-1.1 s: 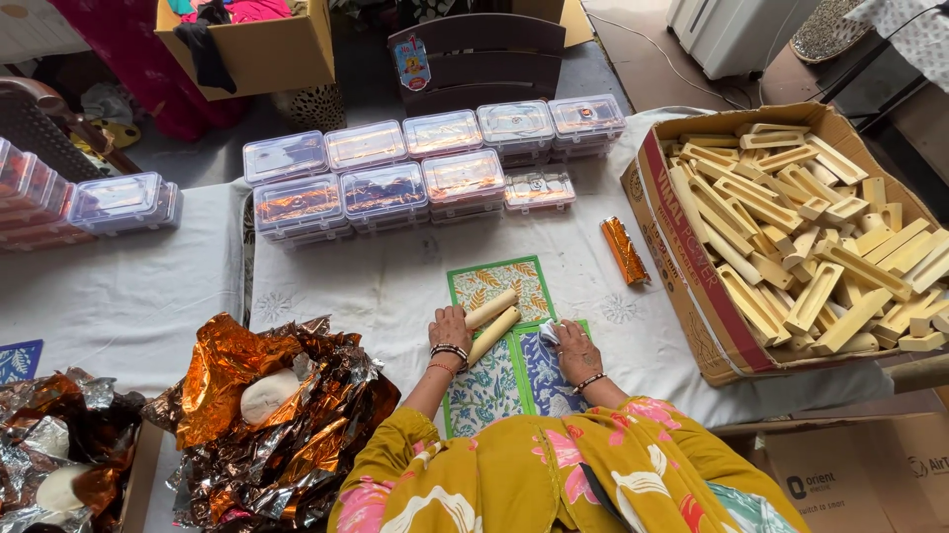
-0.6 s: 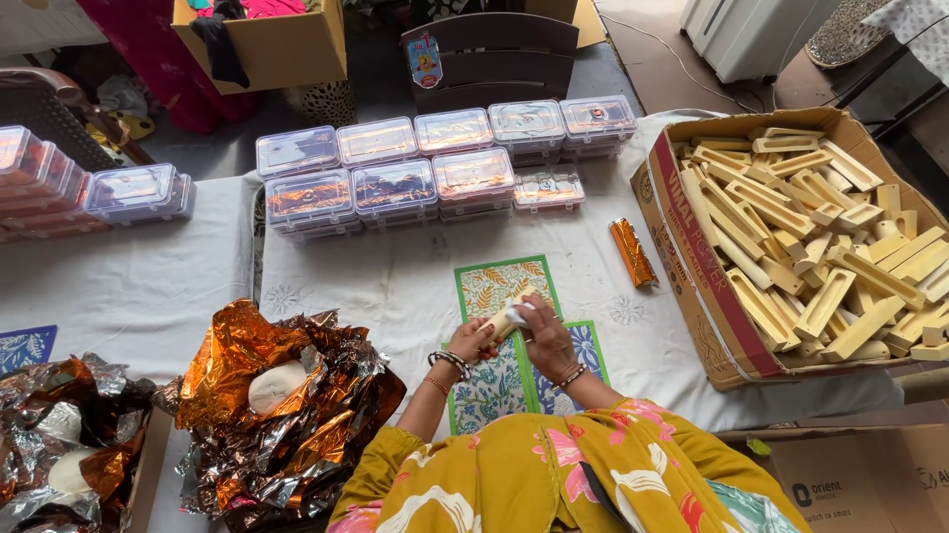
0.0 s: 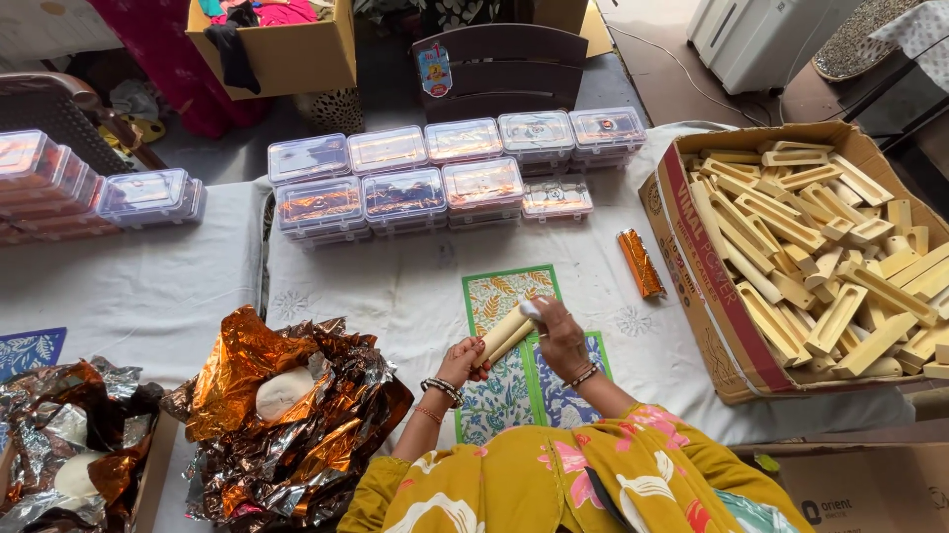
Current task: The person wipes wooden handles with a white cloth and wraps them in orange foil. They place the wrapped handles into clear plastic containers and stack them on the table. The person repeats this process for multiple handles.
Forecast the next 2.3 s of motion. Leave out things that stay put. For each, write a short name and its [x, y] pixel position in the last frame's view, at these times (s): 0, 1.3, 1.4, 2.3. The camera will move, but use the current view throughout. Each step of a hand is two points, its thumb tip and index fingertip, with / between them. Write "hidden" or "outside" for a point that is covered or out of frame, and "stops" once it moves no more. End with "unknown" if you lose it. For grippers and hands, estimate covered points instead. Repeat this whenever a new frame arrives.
pair of pale wooden handles: [507, 332] [500, 323] [510, 313] [498, 336]
small white cloth: [531, 312] [537, 322] [518, 344] [581, 336]
left hand: [481, 341]/[488, 338] [480, 332]/[486, 328] [500, 330]/[499, 322] [477, 342]/[472, 333]
right hand: [539, 315]/[538, 297] [541, 316]/[534, 313] [520, 324]/[508, 328] [576, 341]/[588, 328]

